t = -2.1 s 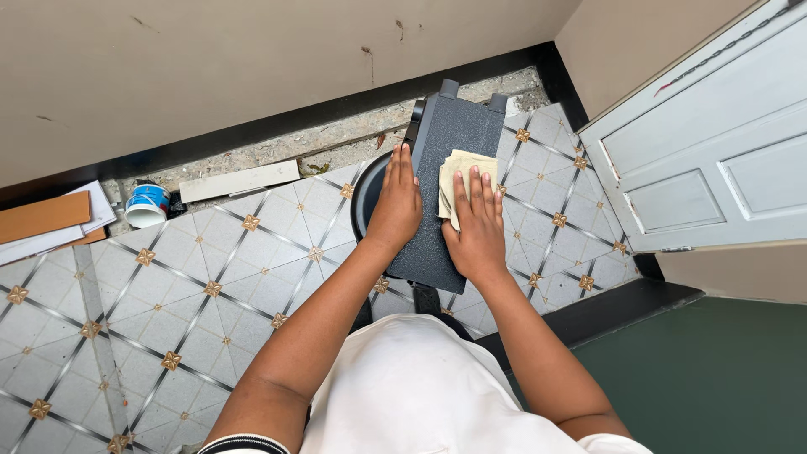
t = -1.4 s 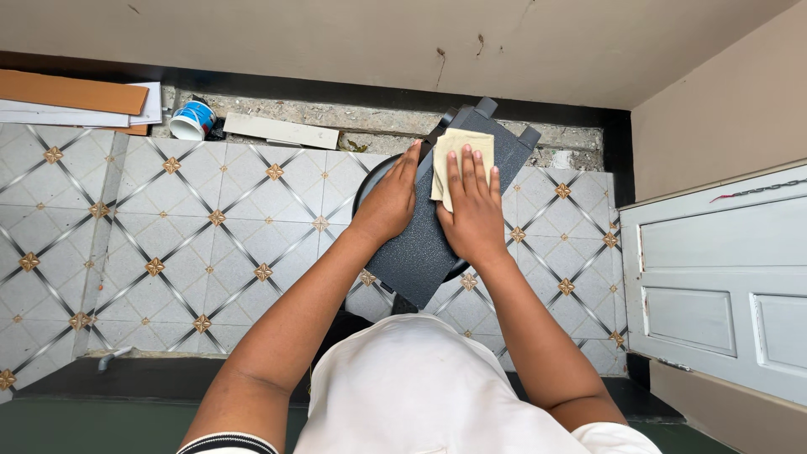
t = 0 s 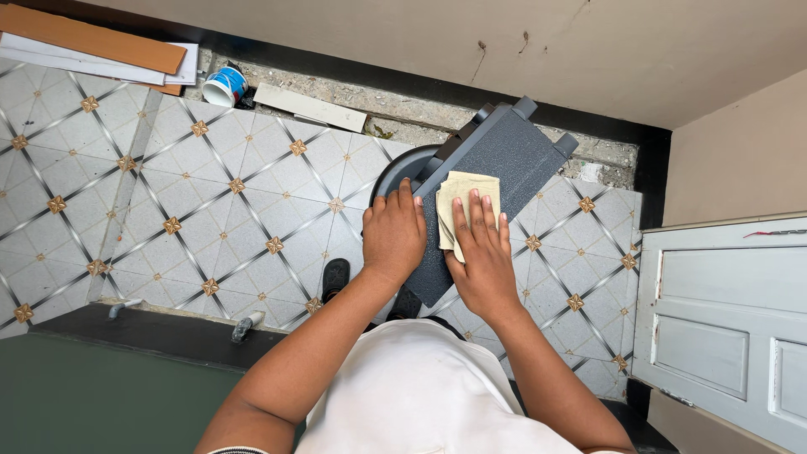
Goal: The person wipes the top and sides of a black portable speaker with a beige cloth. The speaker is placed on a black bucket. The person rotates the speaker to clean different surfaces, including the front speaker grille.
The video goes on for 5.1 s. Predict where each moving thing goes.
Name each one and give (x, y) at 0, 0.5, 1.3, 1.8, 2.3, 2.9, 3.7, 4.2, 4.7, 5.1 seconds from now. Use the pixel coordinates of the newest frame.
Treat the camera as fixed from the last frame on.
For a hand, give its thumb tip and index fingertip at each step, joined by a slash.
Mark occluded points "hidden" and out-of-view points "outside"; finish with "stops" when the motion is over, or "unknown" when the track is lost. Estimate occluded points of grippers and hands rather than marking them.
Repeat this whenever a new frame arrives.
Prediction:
black portable speaker: (472, 199) (470, 204) (467, 204) (468, 207) (473, 209) (473, 210) (479, 219) (477, 230) (467, 228) (454, 220)
folded beige cloth: (468, 209) (499, 139) (552, 148) (548, 128) (521, 160) (514, 136) (478, 211) (489, 228) (444, 261) (447, 284)
left hand: (419, 204)/(405, 183) (419, 205)/(406, 184) (420, 207)/(406, 187) (421, 211)/(406, 190) (422, 211)/(407, 190) (424, 211)/(410, 193) (426, 220)/(413, 192) (428, 233)/(422, 204) (416, 233)/(412, 203) (407, 232)/(403, 201)
right hand: (449, 251)/(457, 199) (465, 170)/(493, 126) (510, 170)/(552, 134) (508, 149)/(550, 112) (479, 194)/(521, 153) (481, 170)/(513, 126) (451, 252)/(473, 203) (445, 254)/(487, 216) (396, 279)/(445, 251) (397, 285)/(452, 277)

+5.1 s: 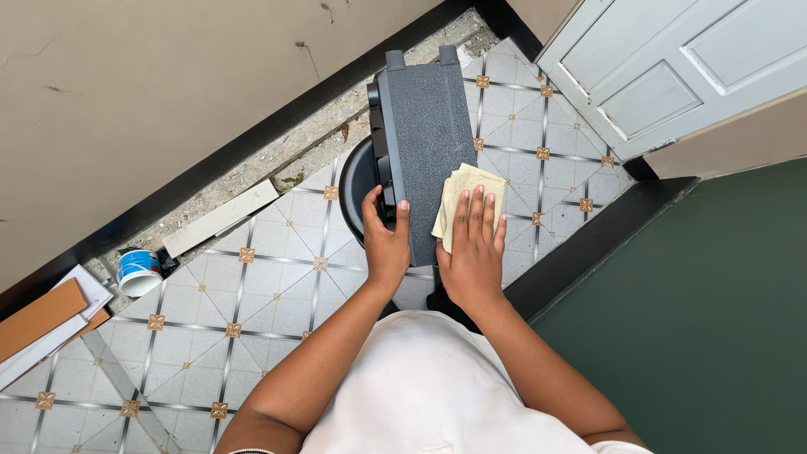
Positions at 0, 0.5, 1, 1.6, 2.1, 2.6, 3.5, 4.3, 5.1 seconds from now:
black portable speaker: (425, 159) (422, 159) (425, 159) (424, 158) (418, 155) (415, 155) (423, 150) (419, 140) (426, 143)
folded beige cloth: (469, 203) (450, 145) (449, 211) (487, 170) (493, 196) (474, 199) (460, 172) (451, 193) (528, 194)
left hand: (406, 201)/(380, 187) (388, 205)/(379, 190) (384, 208)/(383, 191) (398, 209)/(385, 193) (391, 211)/(379, 191) (396, 209)/(378, 185) (402, 209)/(382, 184) (397, 205)/(378, 178) (411, 203)/(388, 179)
right hand: (440, 242)/(468, 194) (423, 181)/(445, 134) (430, 253)/(441, 201) (483, 190)/(495, 162) (462, 228)/(491, 191) (446, 237)/(474, 192) (437, 210)/(454, 165) (443, 241)/(438, 177) (510, 209)/(551, 173)

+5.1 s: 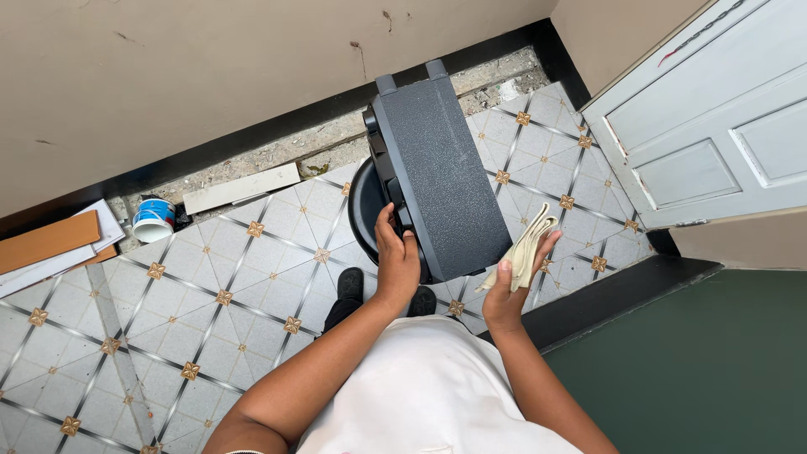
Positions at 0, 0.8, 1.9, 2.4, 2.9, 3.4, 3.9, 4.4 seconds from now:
black portable speaker: (436, 177) (429, 186) (438, 170) (446, 168) (436, 155) (428, 159) (413, 156) (400, 151)
folded beige cloth: (525, 248) (524, 252) (564, 98) (470, 53) (445, 45) (433, 45) (444, 37) (465, 29)
left hand: (409, 231)/(392, 203) (345, 127)/(355, 117) (339, 164)/(369, 169) (356, 196)/(385, 206) (359, 188)/(391, 201) (360, 186)/(395, 202) (307, 146)/(301, 113) (357, 77)/(351, 72)
right hand: (503, 259)/(551, 232) (528, 275)/(515, 242) (575, 101)/(555, 94) (470, 28)/(480, 60) (435, 36)/(450, 64) (421, 45)/(440, 66) (434, 38)/(435, 55) (486, 15)/(461, 7)

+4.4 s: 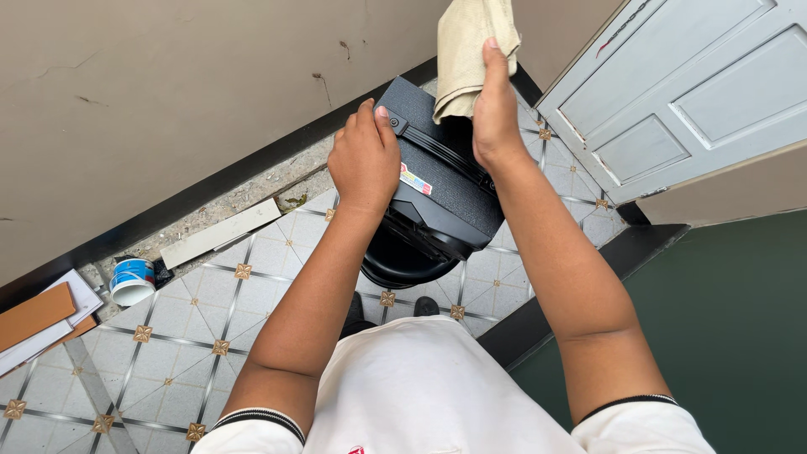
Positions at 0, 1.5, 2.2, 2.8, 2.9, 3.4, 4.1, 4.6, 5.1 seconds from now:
black portable speaker: (426, 170) (453, 166) (445, 158) (444, 158) (445, 156) (451, 156) (450, 158) (447, 163) (456, 158)
folded beige cloth: (474, 55) (444, 88) (482, 122) (475, 121) (462, 106) (448, 87) (536, 167) (510, 132) (510, 108)
left hand: (383, 109)/(371, 105) (401, 93)/(396, 109) (390, 89)/(390, 111) (390, 89)/(390, 107) (391, 88)/(391, 104) (417, 92)/(393, 105) (417, 95)/(391, 110) (417, 95)/(391, 111) (421, 97)/(395, 117)
right hand: (496, 42)/(464, 38) (459, 116)/(425, 75) (503, 156)/(469, 118) (496, 160)/(462, 116) (483, 141)/(447, 101) (470, 120)/(434, 82) (507, 225)/(528, 164) (498, 175)/(504, 119) (506, 118)/(500, 98)

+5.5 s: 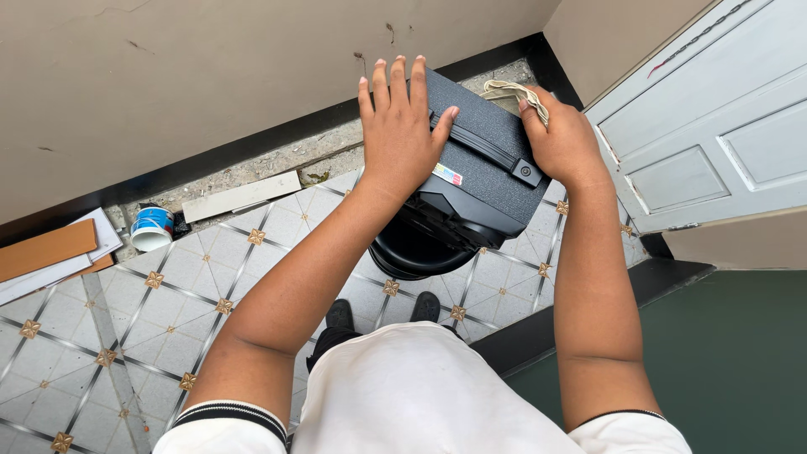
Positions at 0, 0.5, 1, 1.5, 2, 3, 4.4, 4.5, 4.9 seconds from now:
black portable speaker: (464, 160) (466, 159) (465, 167) (464, 175) (463, 184) stops
folded beige cloth: (518, 98) (554, 97) (559, 178) (503, 227) (498, 207) (507, 219) (512, 255) (498, 257) (503, 263)
left hand: (456, 109)/(419, 61) (483, 120)/(470, 87) (480, 129)/(470, 94) (480, 130)/(470, 95) (478, 132)/(460, 103) (477, 135)/(461, 100) (481, 133)/(461, 101) (481, 133)/(464, 100) (481, 132)/(466, 96)
right hand: (524, 104)/(521, 94) (579, 105)/(567, 86) (531, 211)/(573, 170) (453, 251)/(506, 216) (451, 218)/(516, 191) (459, 224)/(530, 208) (493, 258)/(505, 233) (489, 260)/(502, 238) (500, 270)/(507, 246)

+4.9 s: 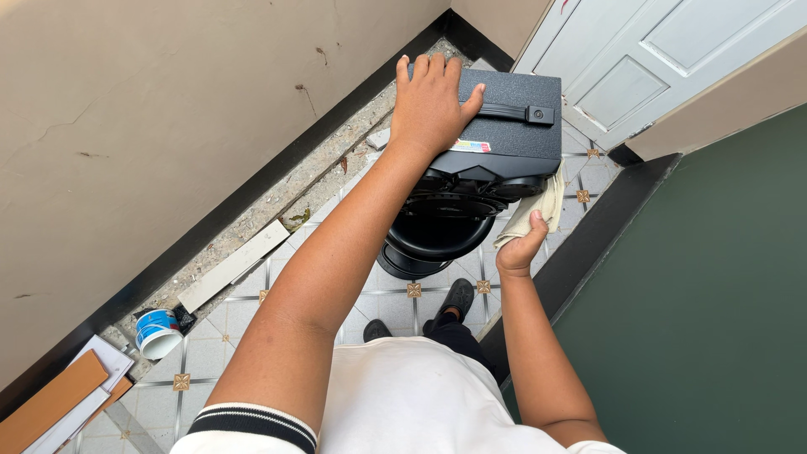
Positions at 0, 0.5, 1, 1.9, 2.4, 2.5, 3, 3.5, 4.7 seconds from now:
black portable speaker: (479, 143) (479, 143) (474, 132) (444, 119) (439, 121) (440, 121) (438, 121) (434, 121) (441, 121)
folded beige cloth: (537, 208) (522, 221) (508, 222) (503, 185) (528, 111) (521, 114) (521, 111) (517, 103) (465, 159)
left hand: (480, 87)/(453, 64) (480, 88)/(457, 66) (476, 78)/(462, 55) (424, 73)/(379, 51) (421, 76)/(379, 50) stops
right hand: (538, 215)/(534, 192) (510, 235)/(522, 208) (489, 239)/(525, 200) (484, 215)/(513, 167) (522, 142)/(535, 98) (519, 141)/(511, 120) (527, 128)/(511, 113) (503, 154)/(510, 91) (455, 216)/(447, 148)

